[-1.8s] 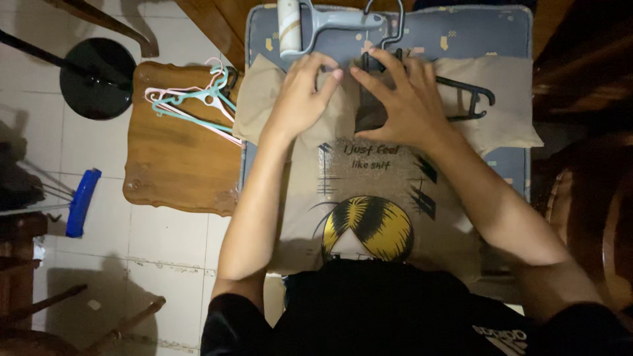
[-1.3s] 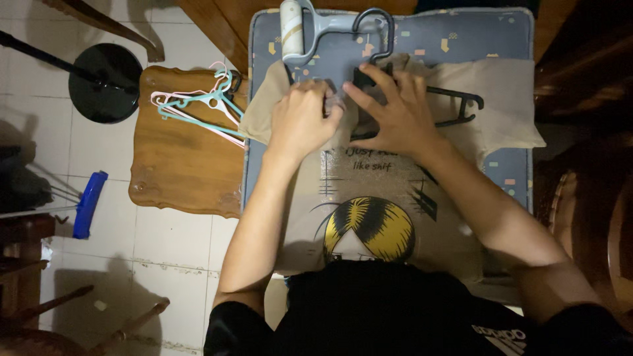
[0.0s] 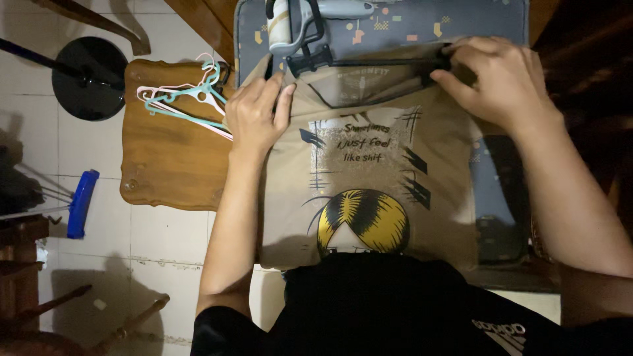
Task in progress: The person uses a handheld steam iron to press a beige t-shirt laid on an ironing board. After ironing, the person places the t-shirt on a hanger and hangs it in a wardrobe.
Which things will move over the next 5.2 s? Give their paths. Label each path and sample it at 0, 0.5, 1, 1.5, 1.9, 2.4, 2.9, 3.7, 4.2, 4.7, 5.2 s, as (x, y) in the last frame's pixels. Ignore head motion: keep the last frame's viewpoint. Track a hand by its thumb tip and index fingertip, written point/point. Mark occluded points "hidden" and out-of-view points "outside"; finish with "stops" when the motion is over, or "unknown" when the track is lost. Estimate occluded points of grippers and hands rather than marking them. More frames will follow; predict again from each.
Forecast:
beige printed t-shirt: (366, 166) (368, 165) (370, 161) (373, 160) (374, 157) (370, 151) (374, 148) (371, 155) (384, 74) outside (389, 12)
black plastic hanger: (315, 63) (323, 69) (360, 68) (376, 66) (425, 32) (363, 6) (380, 10) (382, 14) outside outside outside
left hand: (292, 84)/(282, 76) (303, 90)/(295, 84) (334, 87)/(326, 79) (342, 85)/(336, 75) (299, 81)/(290, 68) (283, 62)/(267, 59) (305, 65)/(290, 52) (307, 80)/(292, 65) unknown
right hand: (439, 76)/(462, 67) (438, 83)/(455, 75) (464, 46)/(462, 20) (405, 78)/(410, 62) (444, 51)/(457, 37) (463, 42)/(485, 17) (441, 34)/(446, 16) (457, 34)/(468, 15) unknown

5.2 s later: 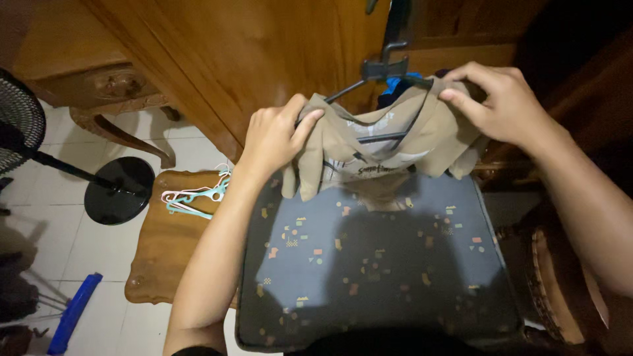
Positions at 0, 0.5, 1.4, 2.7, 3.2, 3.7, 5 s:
beige printed t-shirt: (381, 158) (377, 165) (557, 107) outside outside outside hidden
black plastic hanger: (384, 72) (369, 89) outside hidden hidden hidden hidden
left hand: (320, 112)/(301, 113) (302, 138)/(287, 140) (425, 114)/(429, 86) unknown
right hand: (446, 95)/(449, 81) (443, 105)/(449, 96) outside unknown

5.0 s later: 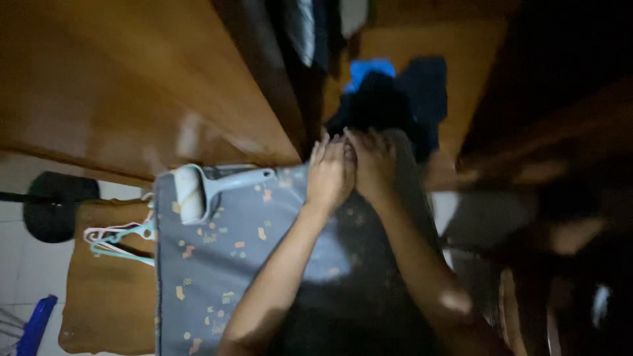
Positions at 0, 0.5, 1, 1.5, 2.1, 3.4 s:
dark navy garment: (425, 91) (425, 91) (425, 91) (425, 91) (436, 83) (312, 258)
left hand: (347, 160)/(343, 149) (363, 169)/(356, 152) (365, 163)/(356, 153) (368, 160)/(357, 158) (364, 154)/(355, 137) (296, 262)/(298, 234)
right hand: (346, 158)/(345, 135) (358, 175)/(368, 152) (412, 135)/(408, 120) (388, 116)/(392, 102) (456, 107)/(455, 110) (348, 240)/(349, 241)

